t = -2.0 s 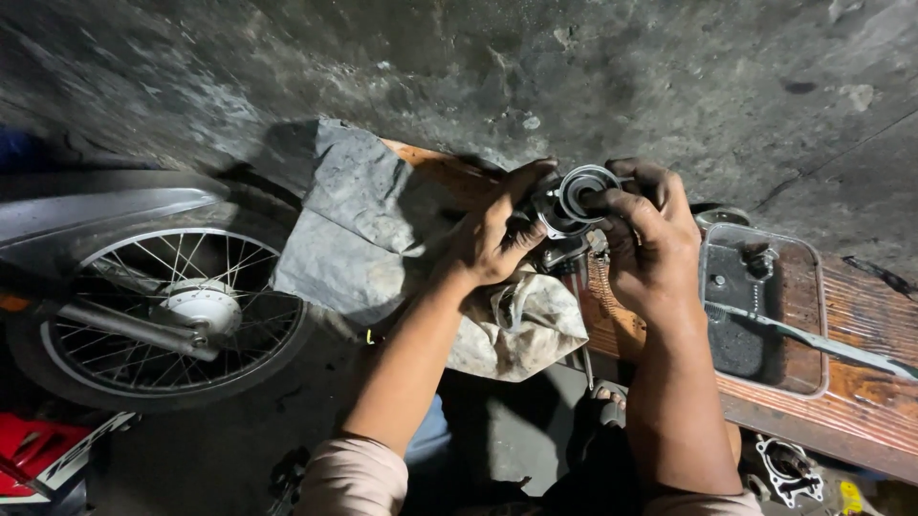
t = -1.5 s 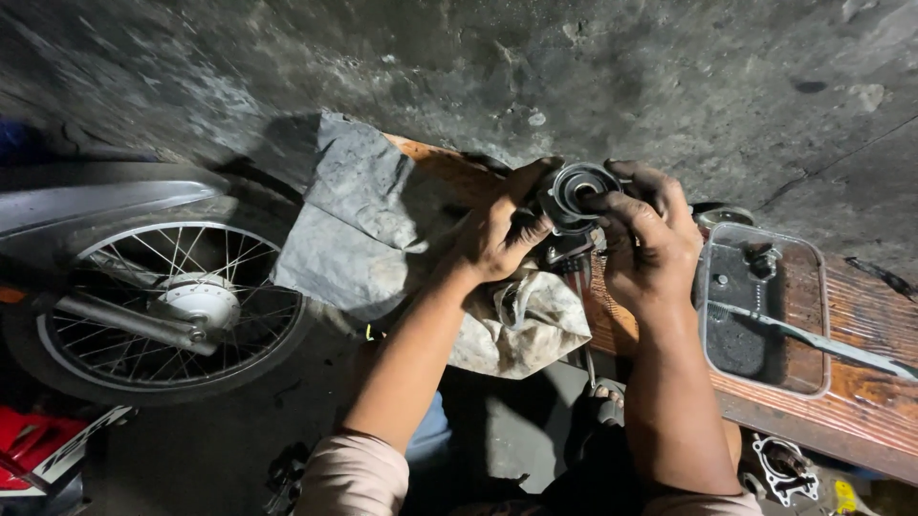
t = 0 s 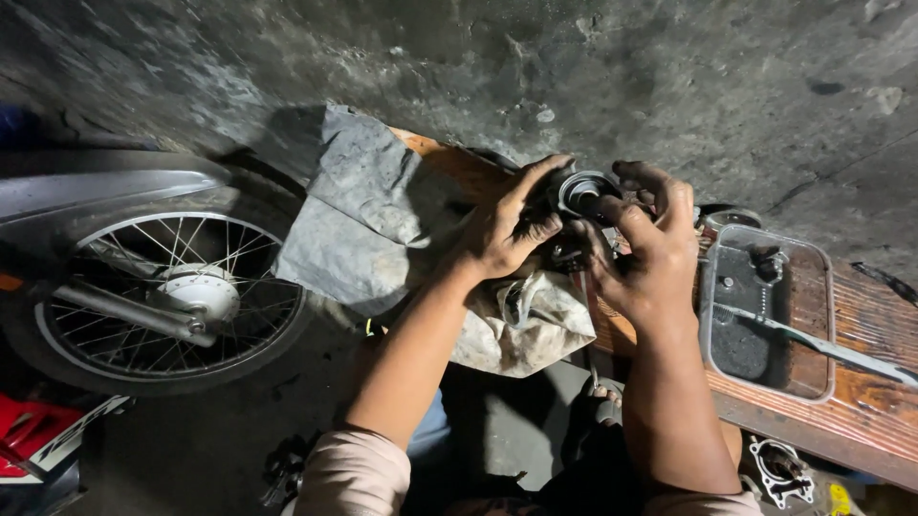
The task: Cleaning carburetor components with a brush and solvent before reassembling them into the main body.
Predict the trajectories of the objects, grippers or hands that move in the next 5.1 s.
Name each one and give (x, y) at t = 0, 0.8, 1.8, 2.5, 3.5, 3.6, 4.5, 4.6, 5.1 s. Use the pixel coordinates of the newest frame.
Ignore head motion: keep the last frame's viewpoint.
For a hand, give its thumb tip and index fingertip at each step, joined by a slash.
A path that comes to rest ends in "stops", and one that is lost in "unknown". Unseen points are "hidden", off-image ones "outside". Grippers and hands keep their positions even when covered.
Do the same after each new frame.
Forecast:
left hand: (565, 220)/(571, 162) (563, 221)/(577, 160) (569, 221)/(580, 162) (569, 220)/(579, 165) (566, 215)/(587, 170) (565, 217)/(587, 174) (570, 220)/(594, 186) (570, 221)/(593, 190) (573, 218)/(584, 184)
right hand: (581, 220)/(591, 204) (598, 220)/(586, 221) (594, 240)/(590, 231) (588, 247)/(584, 240) (585, 237)/(589, 181) (580, 238)/(590, 182) (587, 243)/(605, 193) (586, 242)/(603, 198) (607, 238)/(607, 206)

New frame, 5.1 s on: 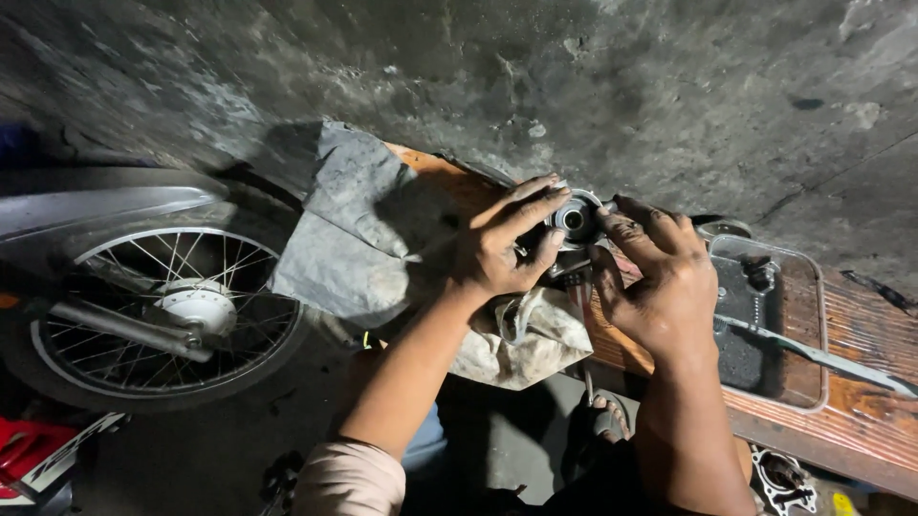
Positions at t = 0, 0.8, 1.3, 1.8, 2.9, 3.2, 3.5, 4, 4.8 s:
metal coil spring: hidden hidden hidden hidden hidden (681, 227) (663, 229) (634, 216) (592, 224)
right hand: (596, 249)/(595, 219) (611, 254)/(598, 242) (617, 250)/(604, 247) (621, 254)/(608, 243) (614, 313)/(619, 268) (677, 240)/(710, 202) (686, 240)/(714, 195) (636, 228)/(679, 202) (595, 228)/(609, 212)

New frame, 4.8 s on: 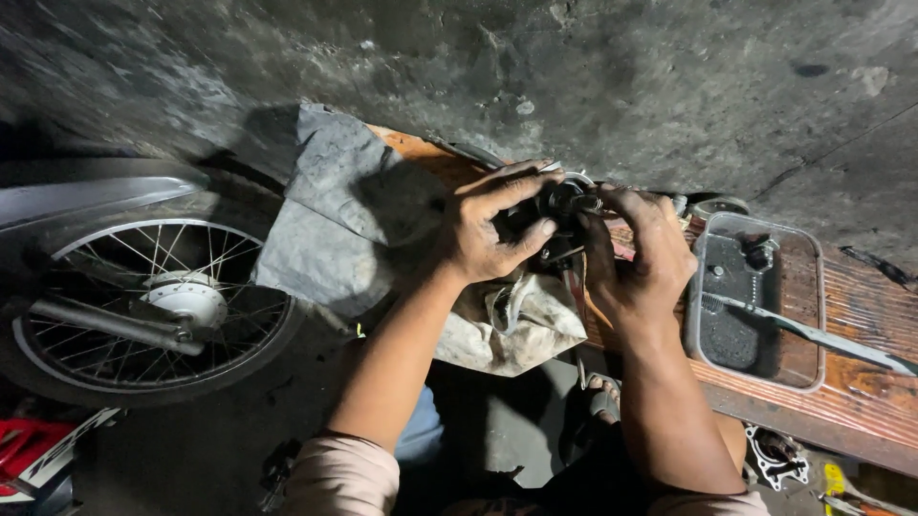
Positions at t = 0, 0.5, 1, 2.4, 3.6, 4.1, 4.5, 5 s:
metal carburetor body: (564, 211) (564, 212) (567, 209) (576, 213) (601, 212) stops
round metal carburetor cap: hidden hidden hidden hidden hidden (797, 233) (819, 245) (822, 265)
left hand: (554, 224)/(561, 185) (554, 225)/(555, 187) (554, 225)/(563, 187) (570, 239)/(573, 178) (767, 281)/(788, 214) (784, 260)/(784, 192) (814, 290)/(829, 202) (792, 312)/(838, 230)
right hand: (587, 209)/(601, 191) (576, 218)/(593, 185) (581, 213)/(579, 199) (771, 219)/(786, 196) (792, 212)/(798, 203) (833, 255)/(843, 250) (833, 289)/(841, 281) (828, 325)/(837, 309)

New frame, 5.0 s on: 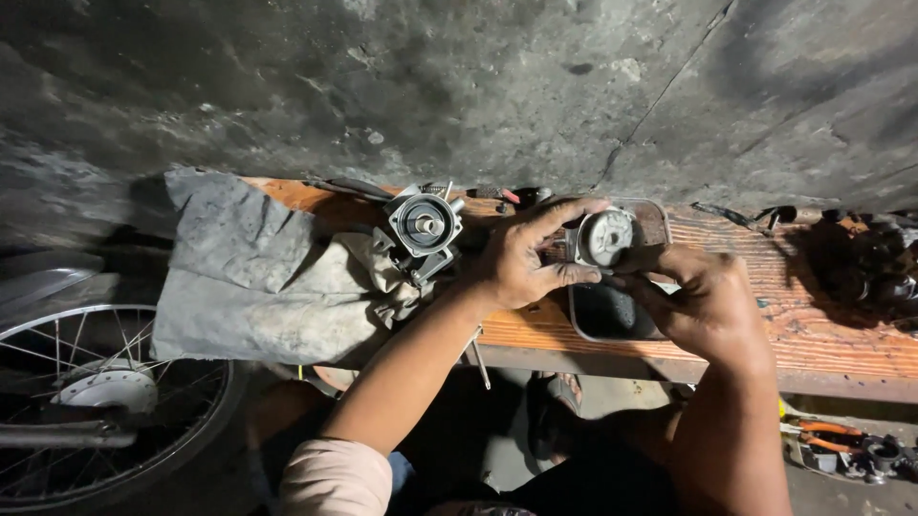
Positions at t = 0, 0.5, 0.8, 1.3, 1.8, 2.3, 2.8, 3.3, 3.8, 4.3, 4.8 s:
round metal carburetor cap: (605, 235) (600, 233) (588, 226) (581, 234) (576, 240) (577, 246) stops
green and white toothbrush: (663, 285) (663, 285) (665, 296) (661, 290) (683, 270) (661, 264) (641, 250) (674, 251) (665, 249) (639, 257) (674, 265)
left hand: (596, 282)/(601, 204) (590, 273)/(594, 201) (584, 267)/(576, 194) (579, 277)/(578, 202) (571, 277)/(579, 210) (572, 286)/(578, 214) (569, 295)/(580, 224) (569, 295)/(579, 222) (571, 301)/(579, 225) (573, 305)/(581, 228) (570, 296)/(575, 219)
right hand: (627, 286)/(627, 271) (673, 311)/(678, 272) (663, 310)/(661, 286) (682, 309)/(679, 292) (709, 301)/(724, 280) (690, 281)/(673, 258) (648, 256)/(655, 241) (688, 256)/(695, 237) (670, 256)/(686, 229) (641, 265)/(649, 248) (683, 271)/(694, 251)

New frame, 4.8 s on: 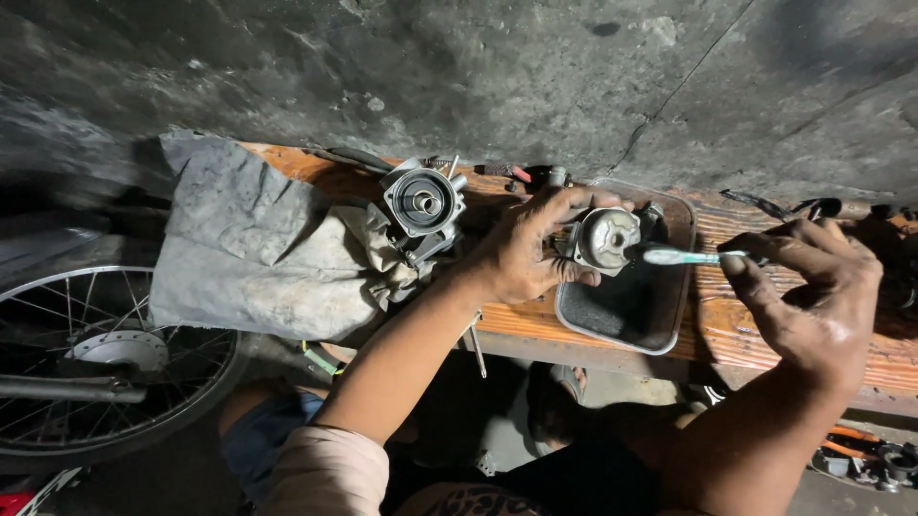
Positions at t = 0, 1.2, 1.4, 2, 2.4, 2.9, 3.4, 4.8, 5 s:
round metal carburetor cap: (607, 239) (605, 241) (609, 241) (606, 241) (611, 247) (612, 259) (611, 256) (610, 239) (604, 243)
green and white toothbrush: (719, 258) (706, 257) (735, 255) (716, 275) (694, 274) (726, 258) (704, 287) (717, 249) (672, 247)
left hand: (596, 285)/(608, 201) (594, 286)/(609, 203) (594, 290)/(610, 204) (593, 290)/(607, 201) (591, 298)/(615, 207) (590, 307)/(625, 221) (588, 306)/(622, 220) (593, 264)/(616, 213) (592, 268)/(607, 225)
right hand: (727, 265)/(741, 242) (708, 266)/(721, 243) (730, 261)/(744, 238) (716, 287)/(727, 262) (699, 287)/(704, 262) (723, 269)/(739, 245) (716, 306)/(717, 270) (738, 255)/(762, 248) (684, 253)/(722, 257)

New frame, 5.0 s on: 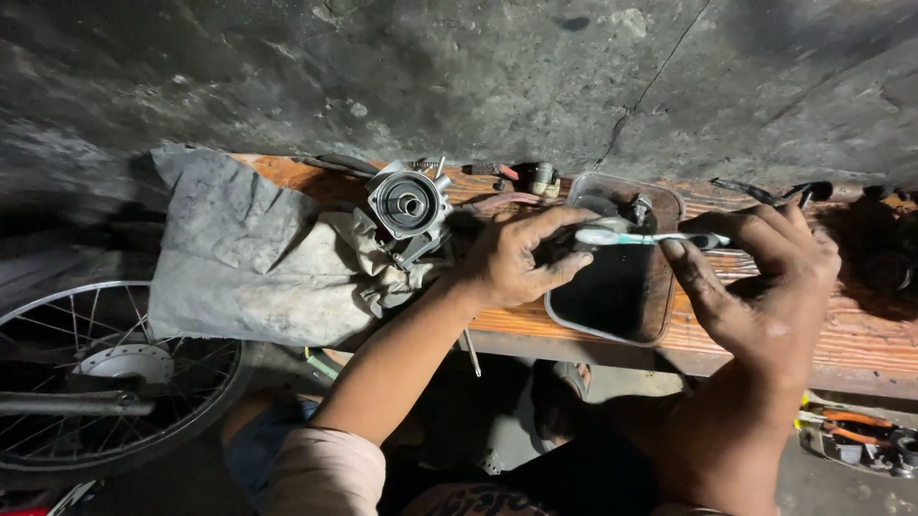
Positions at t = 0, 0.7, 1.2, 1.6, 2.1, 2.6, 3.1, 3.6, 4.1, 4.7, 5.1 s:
round metal carburetor cap: (591, 238) (588, 232) (591, 237) (590, 230) (574, 215) (573, 241) (572, 254) (577, 253) (584, 251) (598, 238) (595, 222)
green and white toothbrush: (658, 239) (700, 250) (685, 230) (693, 261) (668, 278) (694, 255) (658, 246) (682, 248) (664, 252) (730, 258) (676, 267)
left hand: (581, 263)/(592, 221) (578, 258)/(567, 228) (581, 265)/(572, 229) (578, 261)/(571, 223) (578, 241)/(573, 195) (588, 259)/(588, 233) (584, 272)/(589, 239) (581, 274)/(585, 238) (590, 275)/(590, 241) (600, 260)/(599, 224) (601, 265)/(594, 238)
right hand: (670, 245)/(709, 247) (711, 264)/(750, 257) (697, 237)/(725, 216) (714, 270)/(743, 265) (645, 296)/(665, 271) (712, 260)/(741, 252) (675, 252)/(693, 238) (692, 254)/(714, 235) (676, 254)/(695, 240) (749, 267)/(777, 242) (659, 282)/(685, 255)

